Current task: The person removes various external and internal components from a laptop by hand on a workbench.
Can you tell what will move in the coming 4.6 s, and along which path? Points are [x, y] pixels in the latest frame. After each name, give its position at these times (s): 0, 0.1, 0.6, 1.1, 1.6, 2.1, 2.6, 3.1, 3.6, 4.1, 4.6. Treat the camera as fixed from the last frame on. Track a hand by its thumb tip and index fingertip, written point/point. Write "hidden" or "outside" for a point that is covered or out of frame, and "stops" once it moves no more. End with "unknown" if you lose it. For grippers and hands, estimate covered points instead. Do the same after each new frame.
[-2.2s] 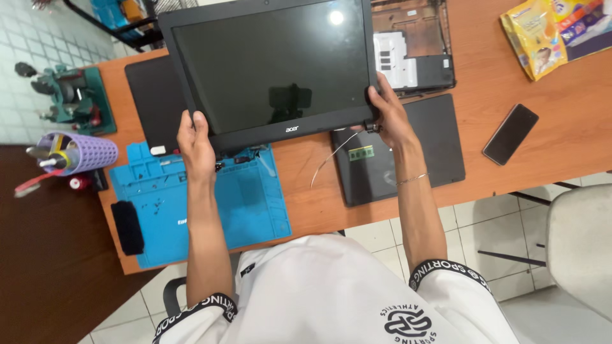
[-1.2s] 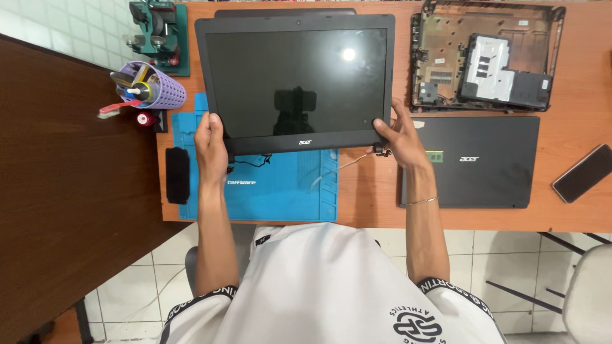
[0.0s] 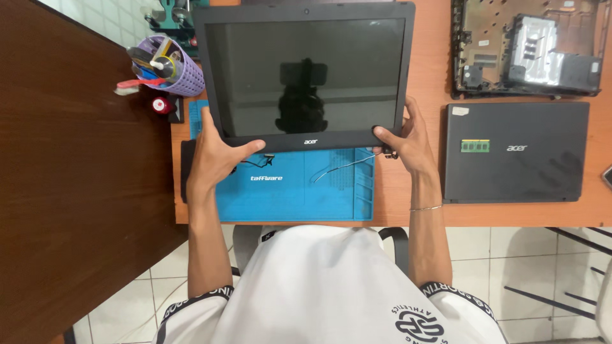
Acer laptop screen assembly: [306, 79] [306, 81] [303, 84] [298, 100] [295, 100] [290, 106] [295, 112] [306, 113] [317, 100] [366, 64] [495, 87]
left hand: [260, 143]/[225, 103] [264, 143]/[222, 106] [267, 140]/[215, 96] [262, 143]/[223, 108] [237, 132]/[219, 110] [239, 145]/[225, 120] [256, 152]/[226, 123] [265, 152]/[234, 123] [263, 141]/[243, 113] [286, 112]/[265, 74] [386, 113]/[371, 81]
right hand: [375, 130]/[391, 96] [370, 132]/[389, 97] [354, 136]/[383, 98] [349, 144]/[378, 109] [360, 141]/[374, 112] [358, 147]/[372, 115] [358, 152]/[372, 122] [355, 154]/[379, 125] [369, 145]/[390, 117] [419, 130]/[452, 92] [513, 157]/[546, 131]

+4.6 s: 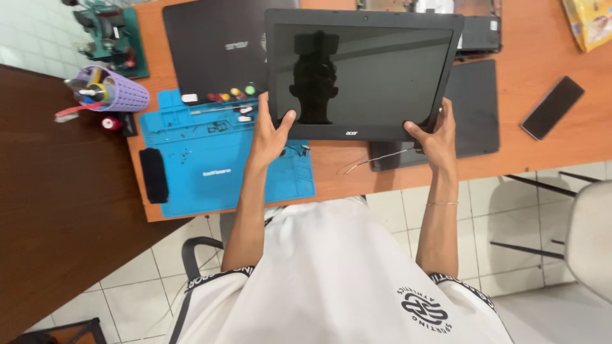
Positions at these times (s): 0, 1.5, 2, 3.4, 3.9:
Acer laptop screen assembly: [359, 76] [424, 109] [418, 118] stops
black and silver access cover: [473, 29] [473, 29] [435, 35] [397, 124] [400, 128]
copper-lined laptop bottom case: [445, 10] [445, 10] [445, 10] [445, 10] [425, 16]
left hand: [289, 114]/[272, 91] [369, 121]/[362, 121] [400, 55]/[399, 50] [388, 124]/[385, 129] [371, 65]/[363, 56]
right hand: [404, 125]/[425, 97] [478, 127]/[498, 106] [466, 63]/[489, 8] [447, 131]/[447, 91] [494, 51]/[513, 34]

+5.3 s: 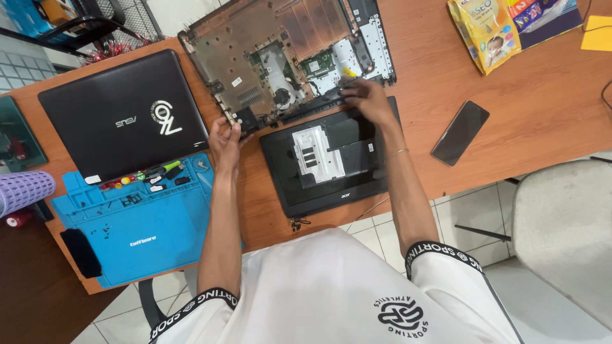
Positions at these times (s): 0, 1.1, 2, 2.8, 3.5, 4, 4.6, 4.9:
copper-lined laptop bottom case: [277, 55] [266, 55] [316, 105] [342, 154] [336, 163] stops
laptop top case with motherboard: [316, 65] [316, 65] [316, 65] [316, 65] [316, 65] [310, 48] [303, 68] [336, 132]
left hand: [237, 124]/[233, 118] [229, 126]/[223, 120] [265, 166]/[260, 158] [292, 204]/[287, 203] [253, 107]/[247, 97] [262, 100]/[252, 89] [240, 124]/[237, 118] [273, 175]/[271, 170]
right hand: [347, 100]/[342, 79] [362, 74]/[360, 74] [406, 127]/[402, 121] [400, 158]/[408, 152] [402, 52]/[412, 41] [385, 65]/[388, 37] [394, 82]/[395, 57] [413, 141]/[414, 121]

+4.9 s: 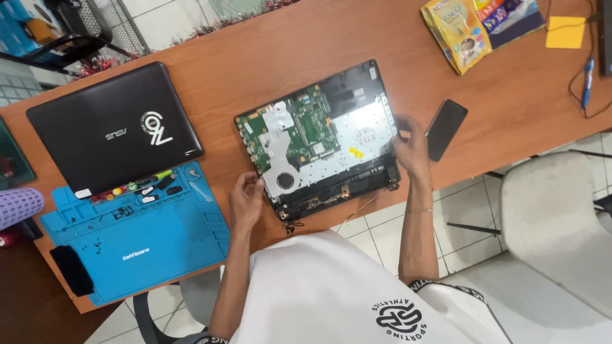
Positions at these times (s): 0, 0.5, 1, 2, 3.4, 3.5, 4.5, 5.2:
black and silver access cover: [324, 168] [324, 168] [324, 168] [324, 168] [324, 168] [324, 168] [316, 168] [202, 220]
copper-lined laptop bottom case: [330, 196] [330, 196] [330, 196] [321, 132] [288, 61] [289, 64] [289, 64] hidden
laptop top case with motherboard: [318, 134] [328, 160] [329, 162] [322, 136] [288, 65] [289, 74] stops
left hand: [262, 181]/[259, 177] [274, 195]/[271, 193] [274, 197]/[269, 198] [273, 168]/[264, 159] [237, 98]/[228, 87] [240, 112]/[232, 100] [283, 177]/[275, 166] [175, 228]/[168, 223]
right hand: [396, 140]/[396, 121] [395, 164]/[397, 146] [389, 155]/[393, 141] [401, 123]/[391, 108] [353, 51]/[358, 36] [358, 66]/[365, 45] [363, 171]/[362, 151] [251, 208]/[242, 193]

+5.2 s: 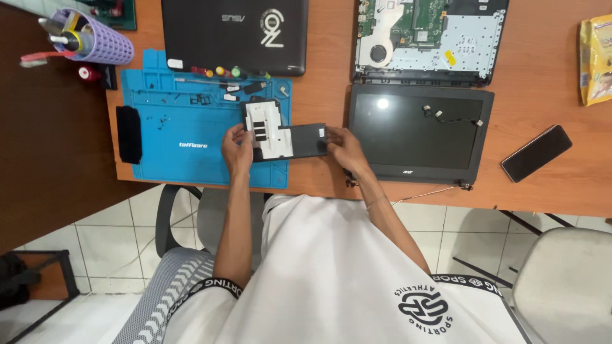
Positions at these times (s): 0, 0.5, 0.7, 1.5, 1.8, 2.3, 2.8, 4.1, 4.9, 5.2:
Acer laptop screen assembly: [418, 134] [418, 134] [418, 134] [418, 134] [418, 134] [418, 134] [418, 134] [417, 146] [407, 135] [410, 98]
black cable with white connectors: [451, 118] [451, 118] [451, 118] [442, 123] [394, 121] [315, 120] [299, 119] [306, 122] stops
left hand: [248, 133]/[242, 126] [248, 133]/[243, 124] [290, 131]/[290, 125] [361, 132]/[361, 123] [360, 124]/[360, 121] [297, 116]/[298, 116] [278, 121]/[273, 115] [358, 160]/[354, 146] [342, 152]/[341, 139] [341, 115]/[340, 101]
right hand: [330, 144]/[327, 127] [331, 143]/[331, 130] [354, 140]/[354, 128] [465, 130]/[466, 124] [423, 128]/[423, 125] [343, 121]/[338, 116] [327, 118]/[322, 109] [474, 172]/[491, 164] [482, 160]/[479, 153] [488, 127]/[487, 113]

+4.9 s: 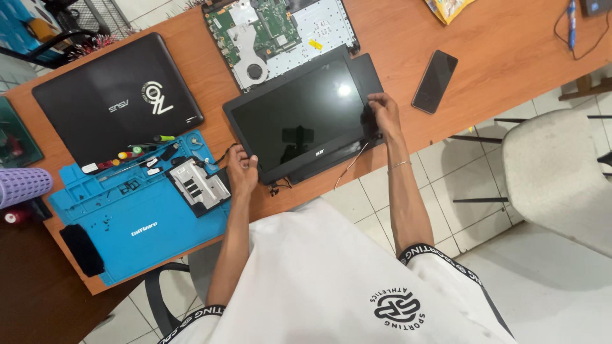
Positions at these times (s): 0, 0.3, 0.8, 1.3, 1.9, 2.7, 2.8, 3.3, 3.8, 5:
Acer laptop screen assembly: [300, 115] [282, 84] [273, 51] [269, 31] [269, 20] [268, 30] [267, 37] [276, 90] [282, 118] [161, 201]
left hand: [255, 157]/[247, 147] [233, 128]/[225, 117] [223, 90]/[215, 78] [221, 76]/[209, 59] [223, 68]/[210, 48] [222, 76]/[207, 57] [220, 81]/[206, 63] [228, 132]/[219, 119] [234, 154]/[229, 148] [109, 243]/[128, 247]
right hand: [370, 101]/[367, 96] [356, 72]/[350, 62] [343, 46]/[337, 27] [338, 42]/[335, 14] [339, 24]/outside [337, 38]/[334, 10] [338, 46]/[337, 19] [340, 82]/[343, 70] [342, 105]/[344, 96] [208, 163]/[214, 165]

